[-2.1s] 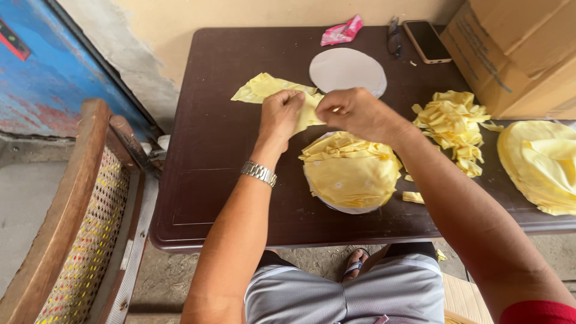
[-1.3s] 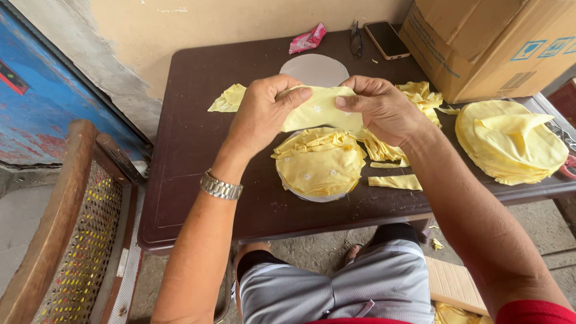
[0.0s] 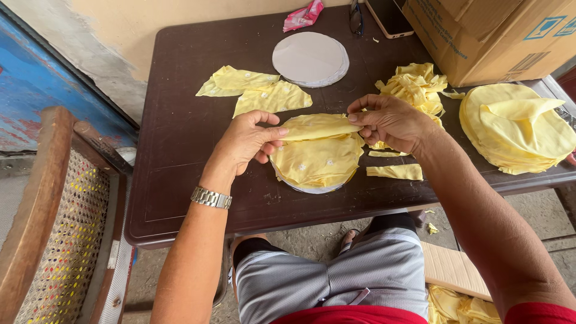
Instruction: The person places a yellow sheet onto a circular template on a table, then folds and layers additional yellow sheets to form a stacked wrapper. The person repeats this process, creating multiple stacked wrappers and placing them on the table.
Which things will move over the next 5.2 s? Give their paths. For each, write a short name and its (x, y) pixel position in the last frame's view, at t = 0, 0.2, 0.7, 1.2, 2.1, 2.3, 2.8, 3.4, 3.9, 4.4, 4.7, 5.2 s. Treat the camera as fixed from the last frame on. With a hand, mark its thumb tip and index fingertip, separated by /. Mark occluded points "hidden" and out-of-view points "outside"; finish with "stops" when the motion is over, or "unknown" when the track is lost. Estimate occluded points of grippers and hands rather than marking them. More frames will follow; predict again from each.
yellow dotted fabric piece: (318, 129) (318, 129) (323, 129) (313, 127) (313, 127) (313, 127) (313, 127) (270, 161) (279, 205) (286, 212) (262, 213) (152, 130)
layered yellow fabric stack on white disc: (316, 156) (316, 156) (316, 156) (316, 156) (316, 156) (316, 156) (316, 156) (300, 171) (297, 212) (297, 218) (282, 218) (175, 142)
left hand: (284, 130)/(278, 124) (284, 132)/(275, 125) (304, 132)/(299, 127) (335, 171)/(296, 116) (328, 177)/(295, 120) (322, 186)/(283, 126) (308, 236)/(284, 183) (308, 239)/(317, 233) (276, 239)/(288, 235) (264, 238)/(272, 236) (249, 234)/(259, 232) (152, 144)/(158, 142)
right hand: (352, 117)/(351, 113) (350, 120)/(350, 117) (353, 127)/(352, 123) (349, 139)/(340, 117) (311, 156)/(314, 119) (295, 142)/(299, 104) (292, 134)/(292, 110) (289, 156)/(289, 134) (331, 185)/(329, 163) (339, 218)/(348, 194) (322, 212)/(325, 187) (215, 131)/(218, 112)

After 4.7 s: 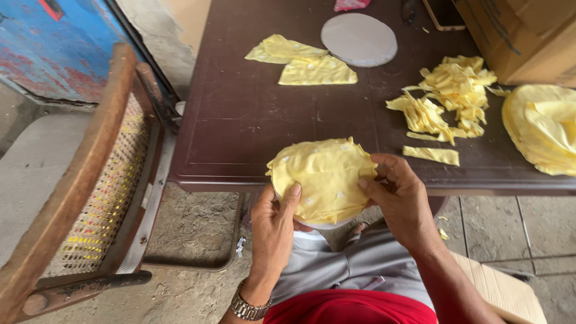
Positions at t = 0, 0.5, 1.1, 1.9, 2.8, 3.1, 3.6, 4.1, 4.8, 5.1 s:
yellow dotted fabric piece: (321, 161) (226, 76) (234, 36) hidden (247, 32) stops
layered yellow fabric stack on white disc: (322, 182) (235, 99) (239, 55) (246, 47) stops
white circular template: (358, 39) (358, 39) (358, 39) (358, 39) (358, 39) (359, 39) (361, 42) (358, 30) (364, 120) (357, 133)
left hand: (296, 186)/(302, 189) (211, 94)/(215, 94) (221, 52)/(219, 52) (247, 40)/(227, 20) (248, 35)/(228, 20) (256, 36)/(239, 21) (327, 70)/(316, 50) (361, 76)/(340, 56) (333, 43)/(330, 48) (350, 67)/(345, 68)
right hand: (362, 182)/(368, 160) (267, 92)/(271, 76) (271, 51)/(275, 39) (238, 42)/(242, 26) (368, 42)/(387, 36) (370, 40)/(389, 25) (370, 41)/(385, 37) (380, 20)/(387, 16) (372, 85)/(368, 84) (368, 125)/(372, 109)

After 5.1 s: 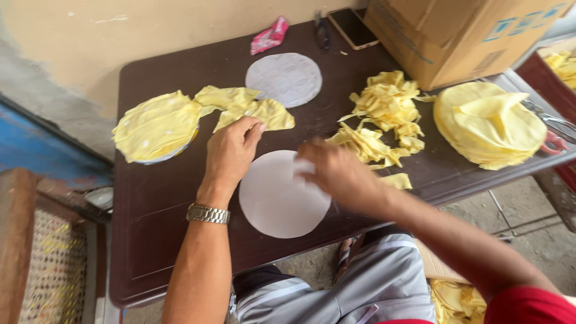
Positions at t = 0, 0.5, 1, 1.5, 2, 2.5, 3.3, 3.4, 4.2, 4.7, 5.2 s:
round yellow fabric sheet: (493, 112) (493, 112) (462, 116) (489, 109) (400, 136) (307, 161) (317, 176) (315, 176) (294, 189) stops
left hand: (263, 125)/(260, 125) (275, 134)/(270, 131) (315, 117)/(311, 113) (403, 134)/(397, 133) (399, 131)/(392, 107) (305, 135)/(311, 140) (306, 161)/(301, 148) (290, 159)/(291, 154) (251, 172)/(252, 172) (247, 172)/(243, 168) (308, 205)/(286, 167)
right hand: (299, 180)/(298, 162) (390, 173)/(379, 160) (478, 112)/(476, 104) (512, 69)/(505, 67) (421, 93)/(408, 93) (330, 160)/(312, 147) (295, 158)/(302, 154) (306, 165)/(309, 155) (301, 155)/(299, 152) (296, 156)/(298, 152) (313, 198)/(308, 189)

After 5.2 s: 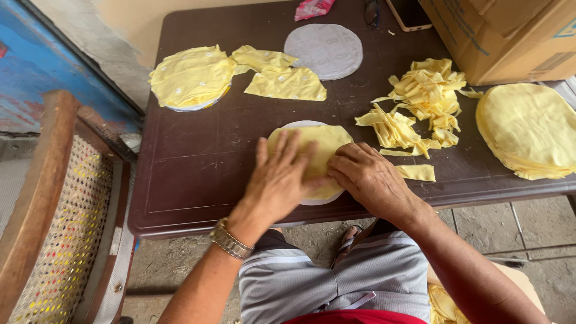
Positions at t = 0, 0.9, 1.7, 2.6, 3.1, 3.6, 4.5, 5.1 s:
short yellow fabric strip: hidden hidden hidden (321, 117) (323, 133) (330, 130) stops
yellow fabric strip: (415, 172) (415, 172) (415, 172) (415, 172) (415, 172) (415, 172) (413, 178) (402, 159)
left hand: (328, 182)/(313, 141) (387, 148)/(378, 130) (345, 102)/(341, 91) (313, 112)/(314, 112) (315, 133)/(306, 129) (341, 106)/(329, 111) (411, 183)/(402, 171) (395, 174)/(392, 159)
right hand: (334, 176)/(331, 166) (425, 108)/(432, 91) (453, 89)/(452, 83) (335, 118)/(332, 118) (340, 130)/(342, 126) (428, 150)/(426, 144) (420, 181)/(419, 171) (409, 182)/(404, 176)

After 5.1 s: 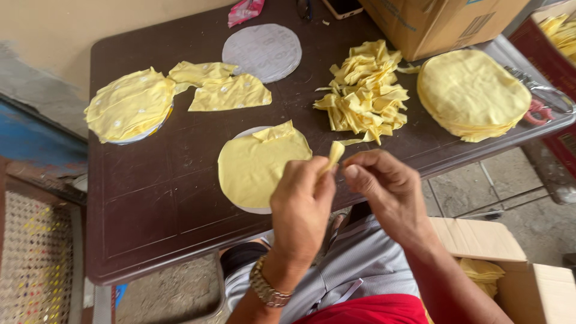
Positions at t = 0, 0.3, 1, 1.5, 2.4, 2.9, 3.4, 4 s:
yellow fabric strip: (335, 154) (334, 162) (340, 169) (338, 171) (314, 180) (296, 200) (290, 158) (293, 157)
left hand: (333, 169)/(326, 156) (338, 190)/(331, 170) (336, 183)/(333, 176) (337, 186)/(336, 178) (312, 200)/(316, 210) (299, 188)/(297, 186) (285, 137)/(278, 138) (280, 146)/(281, 130)
right hand: (352, 172)/(347, 167) (343, 175)/(339, 173) (348, 179)/(342, 179) (345, 181)/(347, 180) (328, 169)/(326, 162) (297, 192)/(291, 183) (301, 178)/(304, 174) (310, 162)/(306, 161)

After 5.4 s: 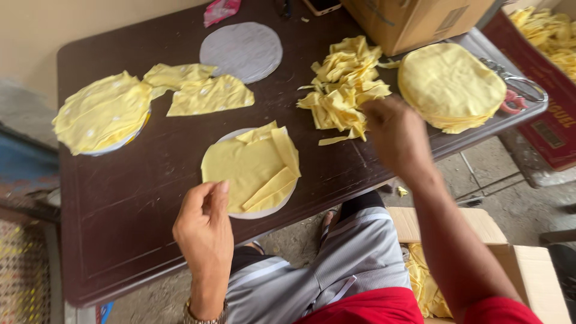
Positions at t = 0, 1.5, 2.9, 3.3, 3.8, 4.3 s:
yellow fabric strip: hidden (236, 189) (223, 201) (221, 202) (232, 202) (232, 202)
left hand: (225, 184)/(219, 186) (249, 199)/(247, 176) (202, 188)/(195, 191) (193, 180)/(187, 175) (201, 176)/(193, 176) (220, 175)/(216, 175)
right hand: (368, 112)/(361, 106) (239, 183)/(247, 183) (233, 209)/(243, 201) (237, 207)/(244, 203) (274, 183)/(275, 179) (382, 85)/(379, 77)

